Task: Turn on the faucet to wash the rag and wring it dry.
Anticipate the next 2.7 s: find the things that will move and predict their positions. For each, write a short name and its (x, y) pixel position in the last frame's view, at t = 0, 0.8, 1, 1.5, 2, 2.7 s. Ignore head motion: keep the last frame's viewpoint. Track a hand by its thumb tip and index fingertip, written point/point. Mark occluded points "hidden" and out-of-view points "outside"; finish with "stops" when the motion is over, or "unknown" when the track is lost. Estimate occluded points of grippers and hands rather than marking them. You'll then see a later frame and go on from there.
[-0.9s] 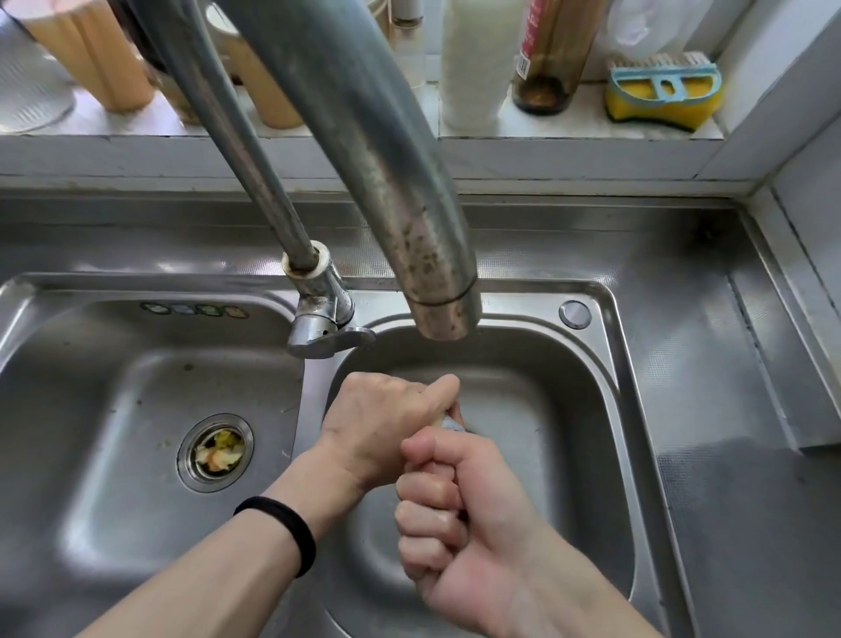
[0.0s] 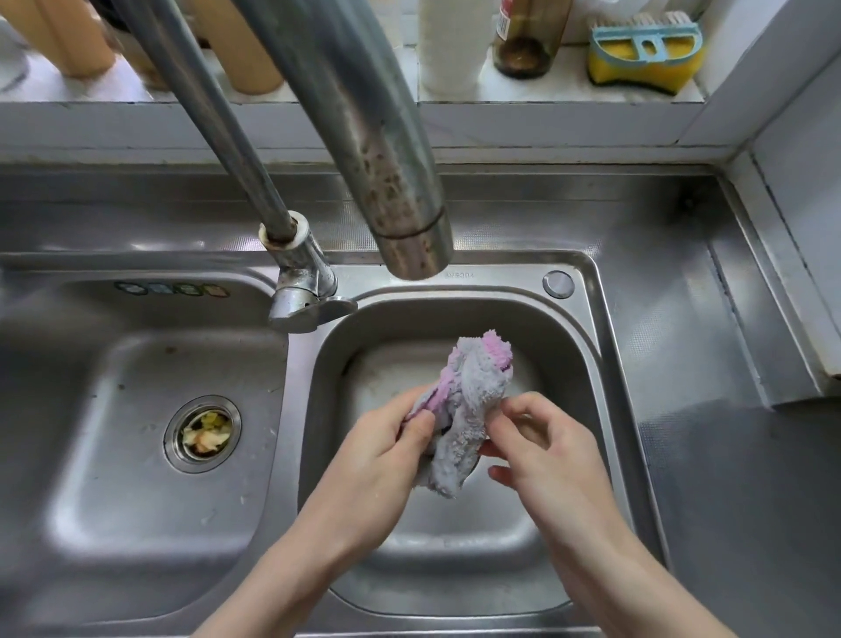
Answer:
gray and pink rag: (463, 409) (440, 408) (449, 411) (440, 427) (457, 447) hidden
left hand: (428, 404)/(468, 389) (429, 471)/(457, 395) (425, 466)/(467, 398) (316, 467)/(370, 425) (309, 482)/(333, 489) unknown
right hand: (483, 405)/(478, 423) (406, 462)/(426, 425) (425, 452)/(441, 442) (590, 390)/(588, 377) (655, 384)/(623, 346) unknown

